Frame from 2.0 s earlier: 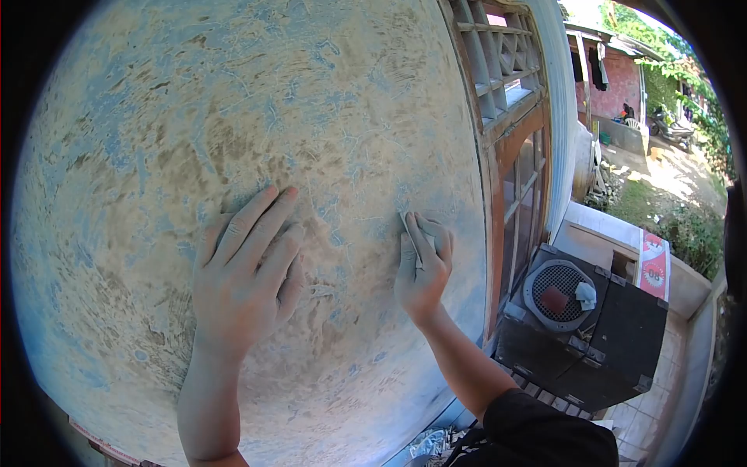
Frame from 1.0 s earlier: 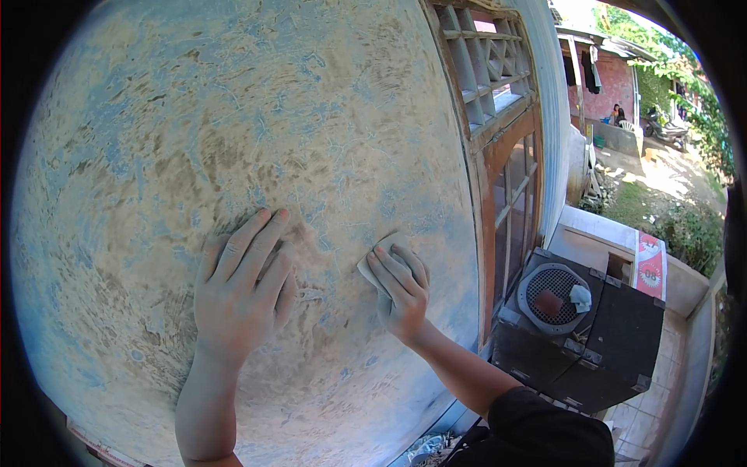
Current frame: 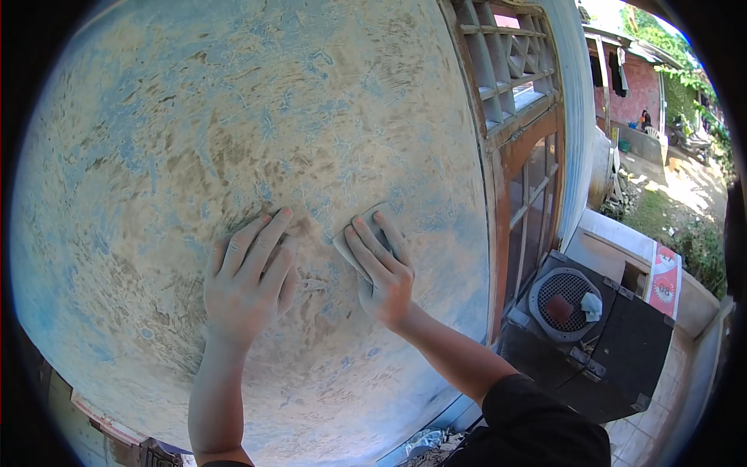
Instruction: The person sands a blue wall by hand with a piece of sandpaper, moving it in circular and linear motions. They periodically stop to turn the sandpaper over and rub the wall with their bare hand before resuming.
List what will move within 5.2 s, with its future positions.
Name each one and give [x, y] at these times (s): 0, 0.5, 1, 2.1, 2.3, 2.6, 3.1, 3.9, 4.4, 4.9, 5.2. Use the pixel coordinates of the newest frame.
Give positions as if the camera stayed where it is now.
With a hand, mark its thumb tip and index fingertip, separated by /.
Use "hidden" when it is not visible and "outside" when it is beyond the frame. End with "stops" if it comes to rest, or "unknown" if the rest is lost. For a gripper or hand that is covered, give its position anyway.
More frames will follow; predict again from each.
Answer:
folded grey sandpaper piece: [363, 236] [369, 241] [369, 240] [375, 250] [338, 243] [396, 248] [401, 247] [350, 280] [367, 254] [394, 254] [375, 245]
left hand: [282, 255]/[281, 251] [282, 255]/[280, 253] [287, 260]/[285, 252] [293, 266]/[291, 244] [284, 284]/[287, 261] [259, 292]/[261, 260] [275, 291]/[272, 260] [269, 293]/[268, 270] [282, 287]/[281, 263] [285, 288]/[280, 267] [281, 290]/[282, 270]
right hand: [359, 254]/[346, 231] [364, 258]/[355, 243] [365, 260]/[352, 243] [369, 256]/[368, 240] [340, 246]/[328, 234] [395, 245]/[389, 233] [396, 246]/[389, 234] [349, 281]/[342, 270] [369, 262]/[357, 246] [395, 248]/[383, 235] [375, 255]/[362, 242]

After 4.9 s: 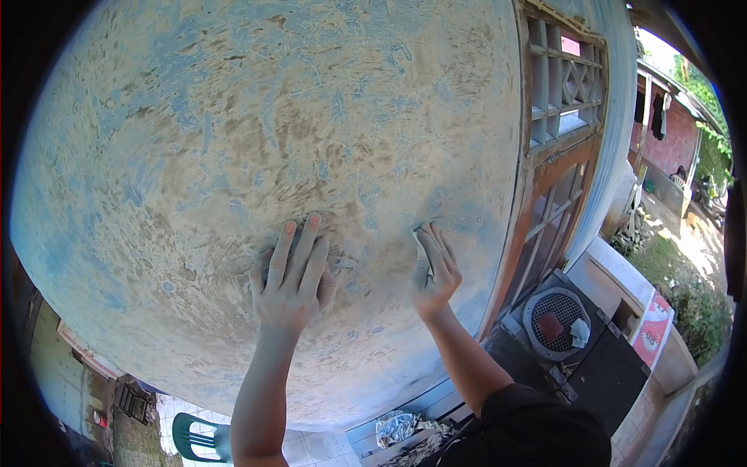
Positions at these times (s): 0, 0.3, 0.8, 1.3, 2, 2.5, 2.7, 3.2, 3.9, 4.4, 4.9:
folded grey sandpaper piece: [424, 248] [409, 236] [405, 251] [375, 248] [390, 252] [396, 254] [384, 234] [378, 240] [389, 247] [385, 248] [394, 229]
left hand: [319, 262]/[318, 241] [315, 263]/[319, 244] [317, 264]/[319, 245] [319, 263]/[320, 249] [322, 266]/[322, 253] [318, 268]/[321, 255] [322, 269]/[325, 253] [324, 269]/[326, 255] [318, 274]/[325, 249] [318, 282]/[321, 252] [315, 281]/[322, 250]
right hand: [426, 243]/[418, 228] [407, 245]/[398, 232] [402, 257]/[392, 240] [374, 253]/[366, 235] [383, 265]/[375, 247] [392, 266]/[383, 248] [385, 249]/[373, 222] [377, 253]/[369, 226] [385, 259]/[376, 244] [386, 266]/[370, 253] [399, 248]/[381, 233]

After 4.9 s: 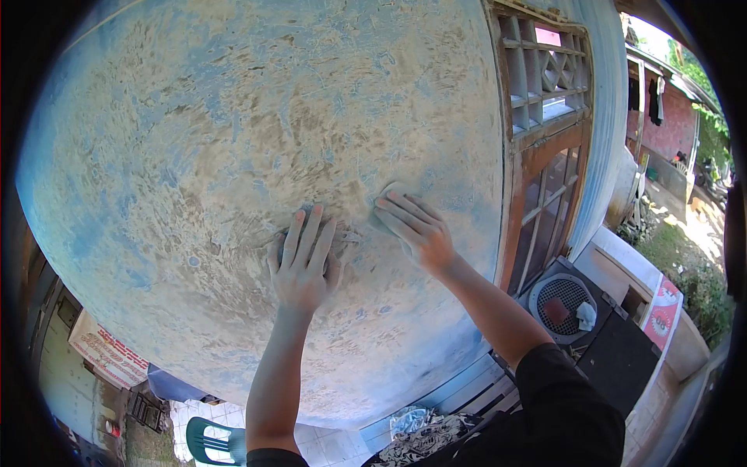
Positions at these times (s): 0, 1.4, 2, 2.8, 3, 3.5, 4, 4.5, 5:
folded grey sandpaper piece: [392, 207] [384, 202] [387, 164] [380, 203] [378, 203] [373, 195] [385, 213] [380, 196] [369, 173]
left hand: [325, 253]/[331, 225] [336, 247]/[335, 219] stops
right hand: [398, 224]/[381, 210] [383, 221]/[369, 205] [384, 191]/[369, 173] [382, 214]/[373, 201] [379, 211]/[370, 196] [377, 202]/[367, 188] [384, 219]/[375, 208] [384, 203]/[372, 190] [375, 185]/[362, 170]

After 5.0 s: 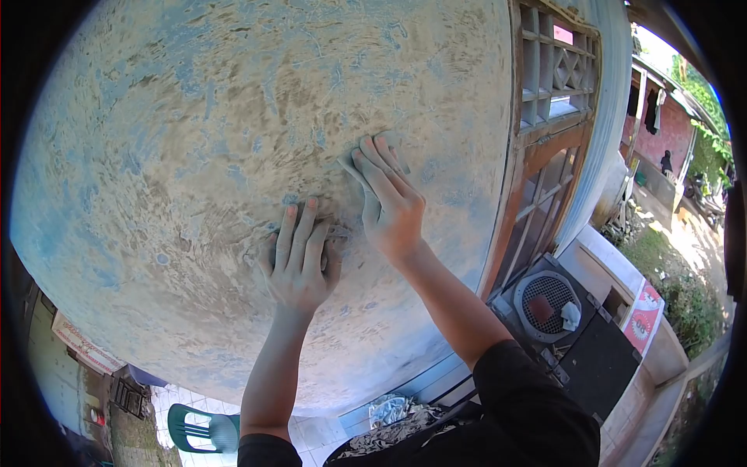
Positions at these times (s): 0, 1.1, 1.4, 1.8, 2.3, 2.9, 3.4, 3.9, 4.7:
folded grey sandpaper piece: [366, 161] [410, 280] [412, 272] [406, 222] [376, 202] [377, 203] [375, 184] [377, 190] [378, 206]
left hand: [324, 241]/[320, 224] [382, 267]/[392, 252] [376, 264]/[388, 239] [310, 225]/[312, 197] [302, 226]/[307, 211] [309, 222]/[309, 210] [307, 223]/[310, 194] [308, 222]/[310, 196] [307, 222]/[310, 202]
right hand: [372, 175]/[358, 157] [412, 290]/[390, 262] [394, 273]/[386, 259] [388, 216]/[389, 203] [365, 196]/[369, 178] [370, 200]/[369, 184] [368, 187]/[365, 165] [373, 193]/[370, 170] [373, 203]/[369, 178]

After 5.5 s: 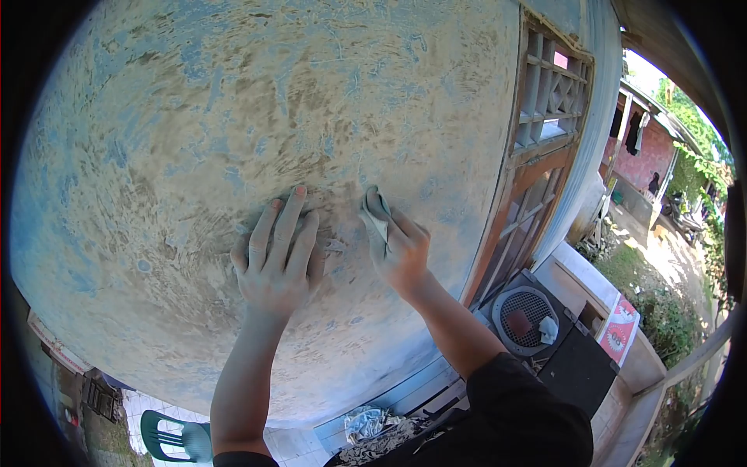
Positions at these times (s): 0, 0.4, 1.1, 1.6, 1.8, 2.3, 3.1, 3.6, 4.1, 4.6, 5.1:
folded grey sandpaper piece: [375, 214] [377, 226] [372, 204] [380, 223] [369, 194] [375, 198] [374, 185] [376, 176] [384, 184] [375, 206] [411, 168]
left hand: [308, 235]/[309, 219] [306, 236]/[310, 220] [314, 234]/[313, 219] [310, 236]/[314, 218] [309, 238]/[314, 221] [309, 236]/[309, 225] [304, 236]/[309, 217] [312, 242]/[316, 215] [306, 224]/[310, 184] [306, 222]/[310, 181] [307, 243]/[309, 211]
right hand: [373, 210]/[372, 190] [370, 228]/[368, 201] [367, 212]/[366, 192] [372, 221]/[370, 203] [362, 204]/[360, 191] [369, 199]/[367, 179] [366, 198]/[370, 192] [375, 188]/[370, 169] [386, 195]/[370, 166] [383, 215]/[361, 192] [394, 170]/[392, 166]

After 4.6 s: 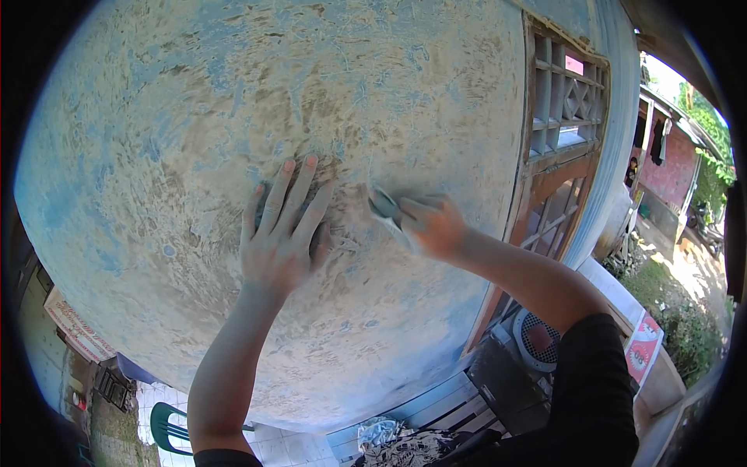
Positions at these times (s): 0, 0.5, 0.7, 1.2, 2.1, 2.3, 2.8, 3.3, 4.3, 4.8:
folded grey sandpaper piece: [388, 209] [420, 172] [407, 245] [410, 303] [395, 295] [418, 303] [443, 276] [393, 185] [400, 205] [387, 198]
left hand: [320, 220]/[324, 182] [321, 240]/[323, 210] [333, 279]/[332, 248] [396, 308]/[386, 281] [380, 297]/[381, 295] [400, 305]/[397, 302] [392, 281]/[387, 273] [310, 225]/[308, 219] [308, 227]/[310, 218] [309, 232]/[308, 228]
right hand: [396, 218]/[374, 195] [403, 174]/[403, 170] [423, 221]/[402, 234] [423, 286]/[402, 291] [434, 304]/[425, 283] [436, 307]/[423, 283] [433, 269]/[428, 260] [401, 188]/[397, 162] [395, 203]/[399, 181] [395, 196]/[388, 177]

